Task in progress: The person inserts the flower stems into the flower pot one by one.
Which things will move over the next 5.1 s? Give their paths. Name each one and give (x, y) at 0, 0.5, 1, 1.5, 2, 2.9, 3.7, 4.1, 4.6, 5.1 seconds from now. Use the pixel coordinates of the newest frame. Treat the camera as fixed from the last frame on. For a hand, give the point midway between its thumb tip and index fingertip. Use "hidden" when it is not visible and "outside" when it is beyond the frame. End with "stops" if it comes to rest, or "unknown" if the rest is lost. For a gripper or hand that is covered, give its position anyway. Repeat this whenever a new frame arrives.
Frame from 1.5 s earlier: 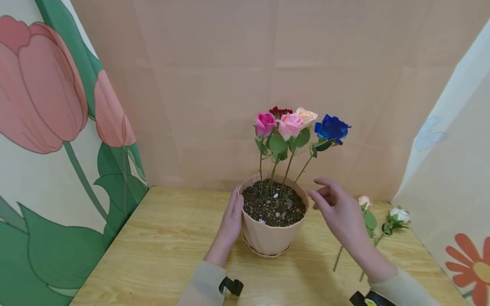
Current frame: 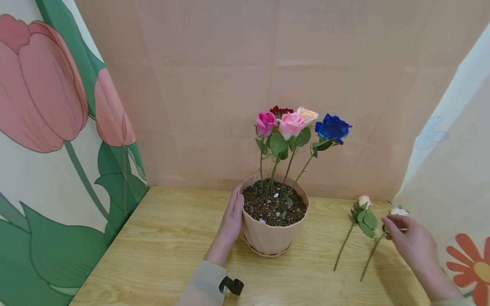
white rose: (384, 232) (384, 232) (384, 232) (385, 230) (383, 229) (375, 229) (374, 227) (378, 226) (383, 218) (379, 195)
right hand: (396, 217) (391, 225) (387, 232) (385, 235) (386, 237) (388, 243) (388, 242) (391, 242) (392, 235) (382, 218)

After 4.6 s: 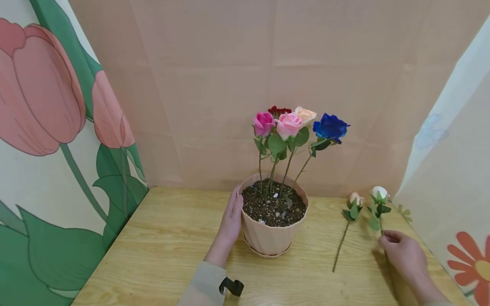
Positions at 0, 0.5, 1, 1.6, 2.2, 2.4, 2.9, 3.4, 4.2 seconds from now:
white rose: (381, 219) (374, 197) (372, 174) (342, 145) (308, 138) (300, 142) (290, 146) (291, 150) (291, 156)
right hand: (392, 234) (381, 217) (373, 201) (341, 176) (310, 161) (304, 162) (297, 166) (296, 173) (294, 181)

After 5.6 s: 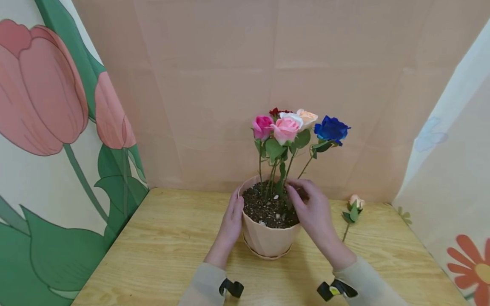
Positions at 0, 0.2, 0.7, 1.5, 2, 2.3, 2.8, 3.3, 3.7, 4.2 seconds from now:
right hand: (297, 186) (304, 188) (329, 195) (358, 208) (363, 216) (362, 220) (359, 226) (360, 231) stops

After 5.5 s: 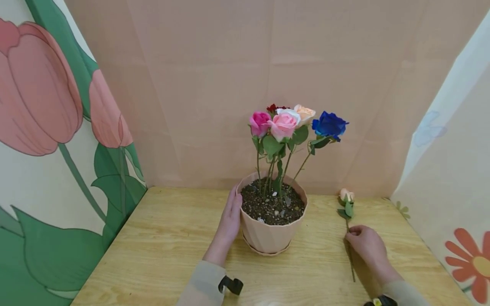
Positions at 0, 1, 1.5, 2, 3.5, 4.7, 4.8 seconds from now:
peach rose: (348, 223) (347, 214) (349, 196) (351, 181) (300, 146) (295, 158) (296, 158)
right hand: (358, 232) (360, 227) (356, 214) (351, 203) (304, 168) (300, 179) (301, 180)

